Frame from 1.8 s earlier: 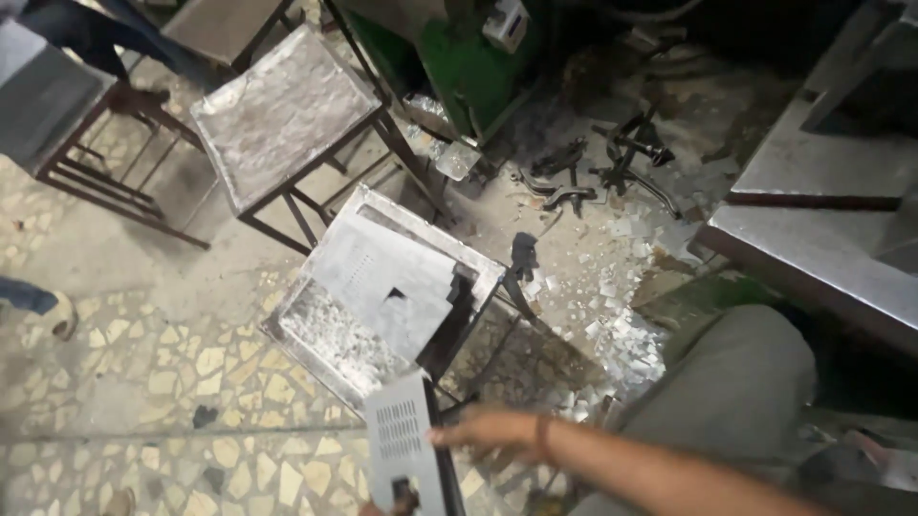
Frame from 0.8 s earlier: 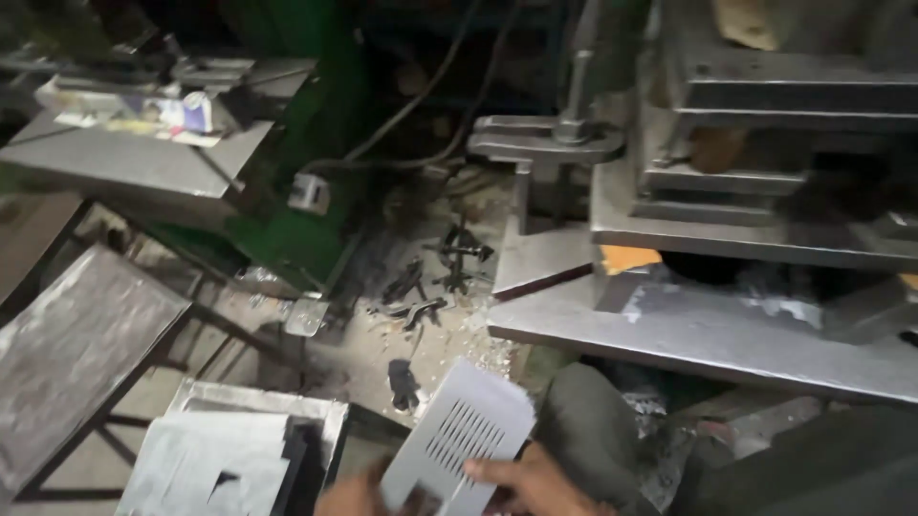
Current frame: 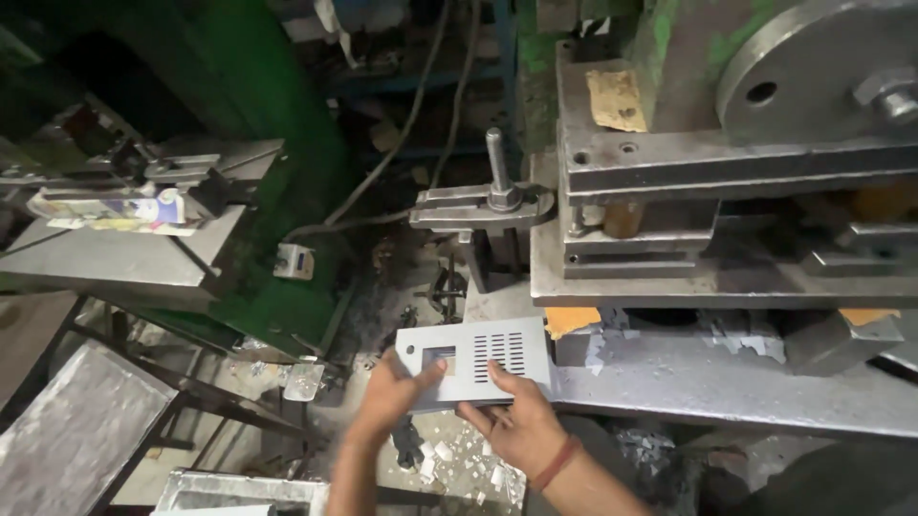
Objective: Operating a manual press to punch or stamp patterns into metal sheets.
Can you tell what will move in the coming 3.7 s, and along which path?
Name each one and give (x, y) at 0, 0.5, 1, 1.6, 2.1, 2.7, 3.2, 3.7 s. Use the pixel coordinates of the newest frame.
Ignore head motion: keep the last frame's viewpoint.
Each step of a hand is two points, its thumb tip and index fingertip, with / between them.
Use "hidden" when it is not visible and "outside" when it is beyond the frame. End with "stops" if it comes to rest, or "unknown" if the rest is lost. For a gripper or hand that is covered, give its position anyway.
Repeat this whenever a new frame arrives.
stack of slotted metal sheets: (473, 363) (470, 338) (477, 330) stops
slotted metal sheet: hidden hidden (550, 382) (759, 253) (765, 212) (770, 201) (745, 205) (764, 226)
left hand: (439, 367)/(421, 360) (426, 332)/(412, 336) (471, 392)/(476, 361) (658, 308)/(661, 287) (612, 428)/(619, 410) (607, 471)/(617, 452) (624, 498)/(629, 477) (583, 495)/(583, 465)
right hand: (494, 371)/(484, 368) (547, 437)/(526, 451) (662, 458)/(637, 437) (799, 276)/(779, 269) (771, 240)/(752, 227) (777, 229)/(765, 217) (738, 224)/(721, 211) (746, 251)/(728, 235)

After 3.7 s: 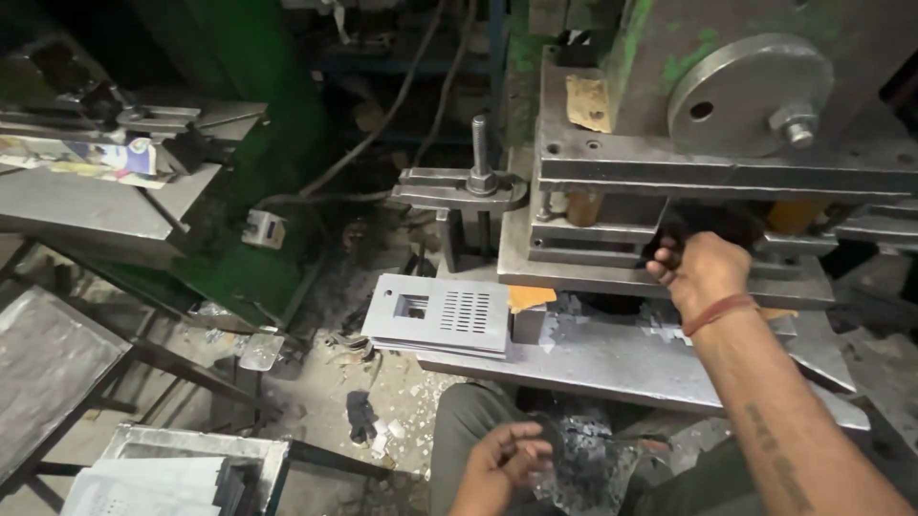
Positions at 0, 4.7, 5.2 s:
slotted metal sheet: (710, 225) (652, 314) (650, 367)
right hand: (693, 246)/(680, 231) (690, 323)/(685, 337) (692, 401)/(672, 399)

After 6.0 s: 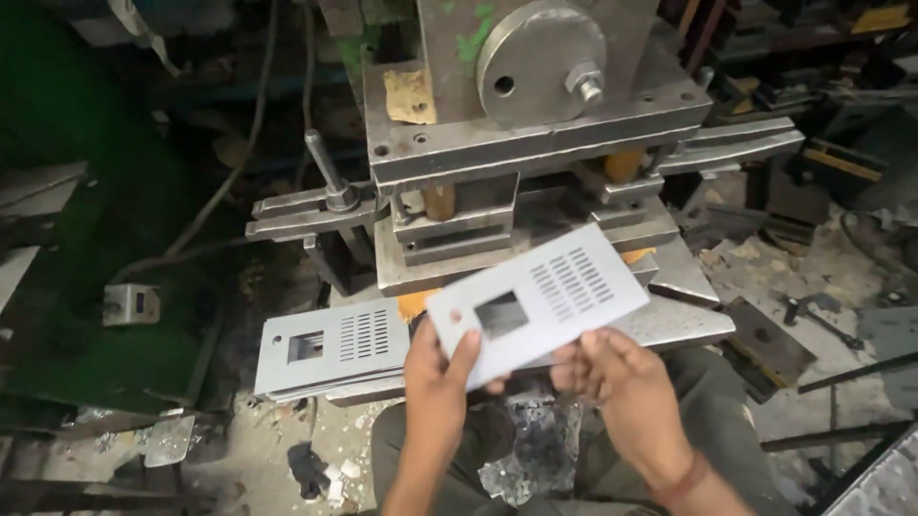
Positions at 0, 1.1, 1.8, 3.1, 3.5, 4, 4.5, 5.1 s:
slotted metal sheet: (536, 304) (547, 187) (553, 198) (531, 329) stops
slotted metal sheet: hidden hidden (336, 336) (267, 358) (537, 280) (557, 188) (556, 181) (544, 195)
left hand: (472, 341)/(464, 316) (491, 472)/(495, 449) (295, 344)/(267, 345) (178, 393)/(161, 388) (464, 299)/(456, 288) (469, 378)/(476, 354) (464, 435)/(467, 408) (281, 337)/(252, 338)
right hand: (587, 344)/(566, 346) (547, 209)/(531, 205) (555, 214)/(538, 217) (549, 400)/(544, 411) (577, 315)/(556, 317) (558, 207)/(548, 191) (547, 200)/(530, 198) (549, 207)/(528, 210)

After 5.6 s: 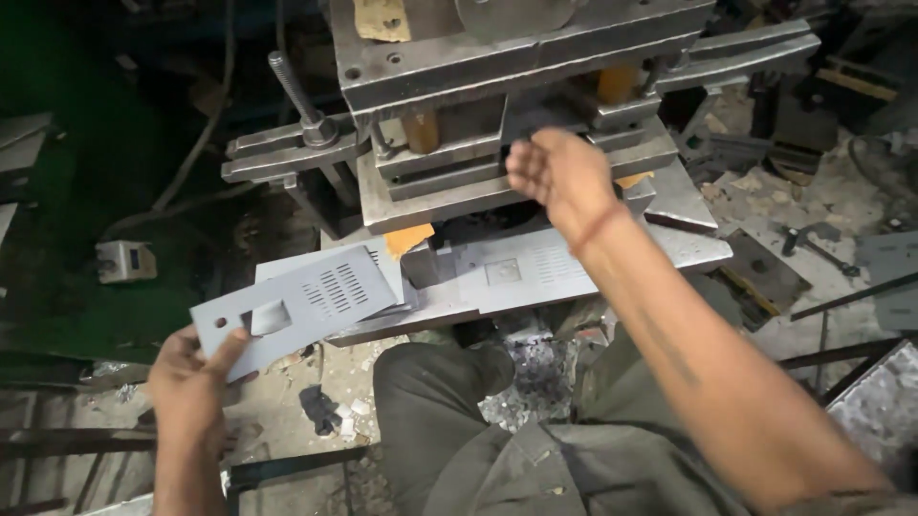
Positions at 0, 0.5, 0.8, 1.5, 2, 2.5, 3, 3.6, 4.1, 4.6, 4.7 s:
slotted metal sheet: (545, 115) (529, 274) (526, 267) (526, 267) (526, 267) (526, 267) hidden hidden hidden hidden hidden
slotted metal sheet: (294, 308) (308, 297) (260, 329) (522, 152) (549, 114) (527, 124) (540, 223) (514, 278) stops
slotted metal sheet: hidden hidden hidden hidden hidden (313, 289) (215, 341) (518, 210) (535, 116) (528, 121) (525, 123)
left hand: (234, 335)/(215, 329) (250, 306)/(219, 329) (166, 343)/(137, 327) (442, 213)/(434, 202) (463, 349)/(463, 326) (257, 302)/(212, 307) (131, 379)/(128, 375) (441, 243)/(436, 233) (439, 293)/(445, 275) (260, 307)/(230, 291) (280, 306)/(233, 308)
right hand: (543, 136)/(526, 137) (563, 296)/(553, 311) (530, 349)/(526, 362) (545, 163)/(531, 162) (537, 137)/(521, 135) (529, 141)/(511, 136) (583, 266)/(567, 256) (564, 251)/(545, 243) (544, 133)/(528, 135) (535, 146)/(515, 145) (532, 147)/(512, 149)

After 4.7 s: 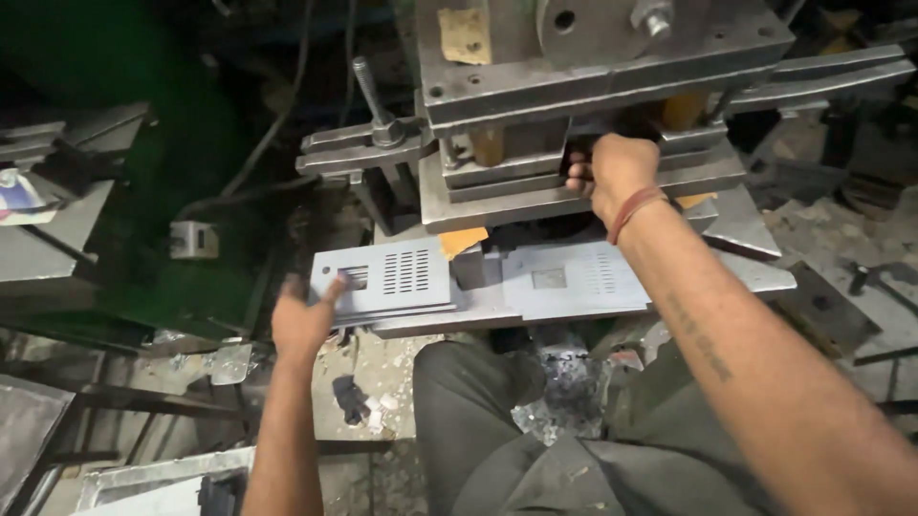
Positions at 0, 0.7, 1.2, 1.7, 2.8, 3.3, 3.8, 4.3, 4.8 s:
slotted metal sheet: (605, 126) (624, 232) (604, 267) (604, 267) (604, 267) hidden hidden hidden hidden
slotted metal sheet: (380, 274) (305, 310) (570, 239) (613, 117) (628, 109) (593, 273) (586, 271) stops
slotted metal sheet: hidden hidden hidden hidden (384, 261) (391, 267) (305, 260) (602, 184) (614, 112)
left hand: (342, 281)/(299, 277) (227, 345)/(224, 338) (497, 263)/(492, 254) (514, 269)/(519, 252) (342, 271)/(312, 275) (348, 275)/(325, 289) (221, 281)/(206, 268) (516, 192)/(522, 195) (512, 309)/(517, 291)
right hand: (606, 151)/(584, 152) (654, 289)/(636, 285) (605, 293)/(593, 283) (616, 139)/(607, 127) (628, 122)/(604, 127) (626, 302)/(611, 310) (536, 376)/(523, 366) (646, 205)/(639, 214) (615, 135)/(594, 134)

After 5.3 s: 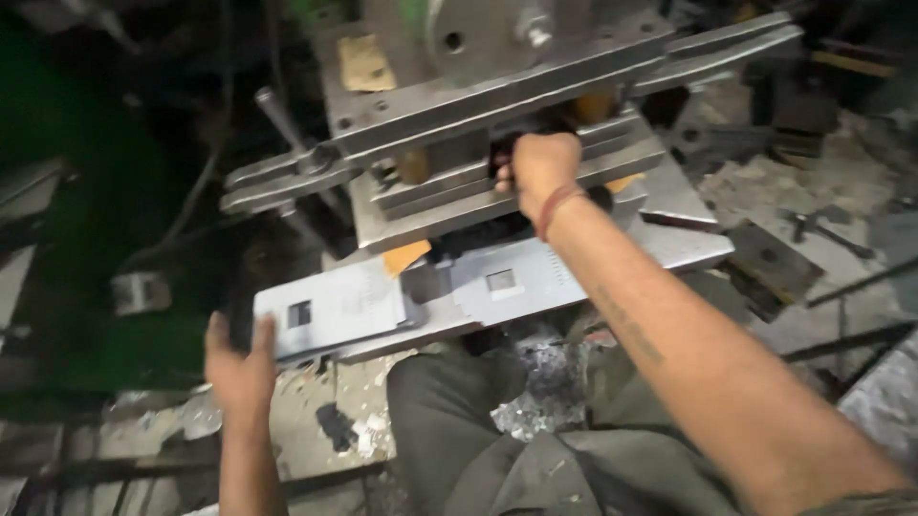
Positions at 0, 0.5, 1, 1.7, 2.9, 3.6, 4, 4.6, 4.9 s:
slotted metal sheet: (519, 140) (512, 212) (516, 243) (521, 281) (521, 281) hidden hidden hidden hidden
slotted metal sheet: hidden (250, 345) (477, 279) (519, 164) (517, 143) (526, 272) (513, 281) stops
slotted metal sheet: hidden hidden hidden hidden (320, 314) (347, 335) (509, 210) (527, 123) (525, 120)
left hand: (267, 323)/(218, 318) (161, 377)/(168, 371) (405, 322)/(403, 304) (446, 219)/(450, 210) (269, 333)/(242, 346) (276, 392)/(267, 371) (434, 238)/(435, 233) (430, 331)/(438, 310) (297, 328)/(290, 361)
right hand: (526, 153)/(507, 145) (559, 244)/(544, 239) (537, 318)/(527, 320) (552, 178)/(544, 183) (529, 150)/(507, 145) (565, 298)/(560, 318) (558, 233)/(549, 235) (535, 145)/(514, 145) (533, 149)/(516, 141)

